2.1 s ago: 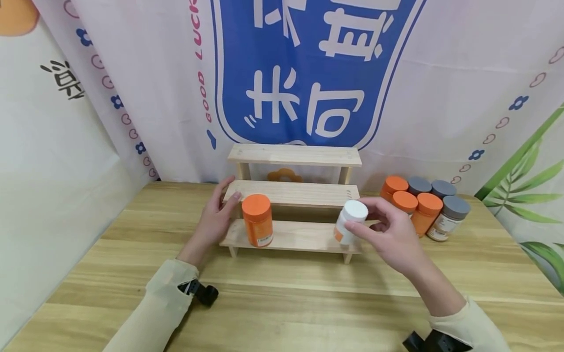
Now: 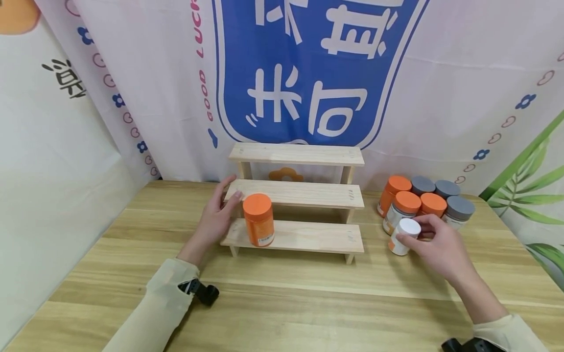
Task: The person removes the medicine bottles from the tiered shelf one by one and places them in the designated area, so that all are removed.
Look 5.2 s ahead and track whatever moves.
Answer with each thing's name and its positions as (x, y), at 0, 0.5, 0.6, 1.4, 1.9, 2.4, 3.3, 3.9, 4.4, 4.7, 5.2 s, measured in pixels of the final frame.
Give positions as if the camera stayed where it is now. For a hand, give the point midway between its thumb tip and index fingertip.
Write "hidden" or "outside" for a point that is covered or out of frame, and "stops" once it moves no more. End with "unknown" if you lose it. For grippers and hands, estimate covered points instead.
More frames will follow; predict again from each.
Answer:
orange medicine bottle with orange cap: (259, 220) (259, 220) (259, 220) (259, 220) (259, 220) (259, 220) (258, 221) (274, 216) (302, 213) (314, 217) (339, 222)
right hand: (396, 228) (398, 227) (399, 224) (362, 210) (315, 202) (275, 202) (245, 213) (261, 208) (290, 205) (303, 209) (330, 213)

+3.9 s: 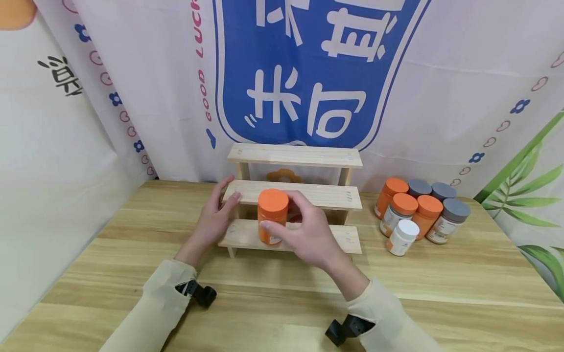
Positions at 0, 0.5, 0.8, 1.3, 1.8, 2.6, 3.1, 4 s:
orange medicine bottle with orange cap: (272, 217) (301, 214) (313, 218) (337, 223) (374, 211) (441, 201) (457, 214) (432, 239)
right hand: (260, 209) (290, 207) (302, 210) (329, 214) (366, 204) (435, 192) (446, 206) (425, 233)

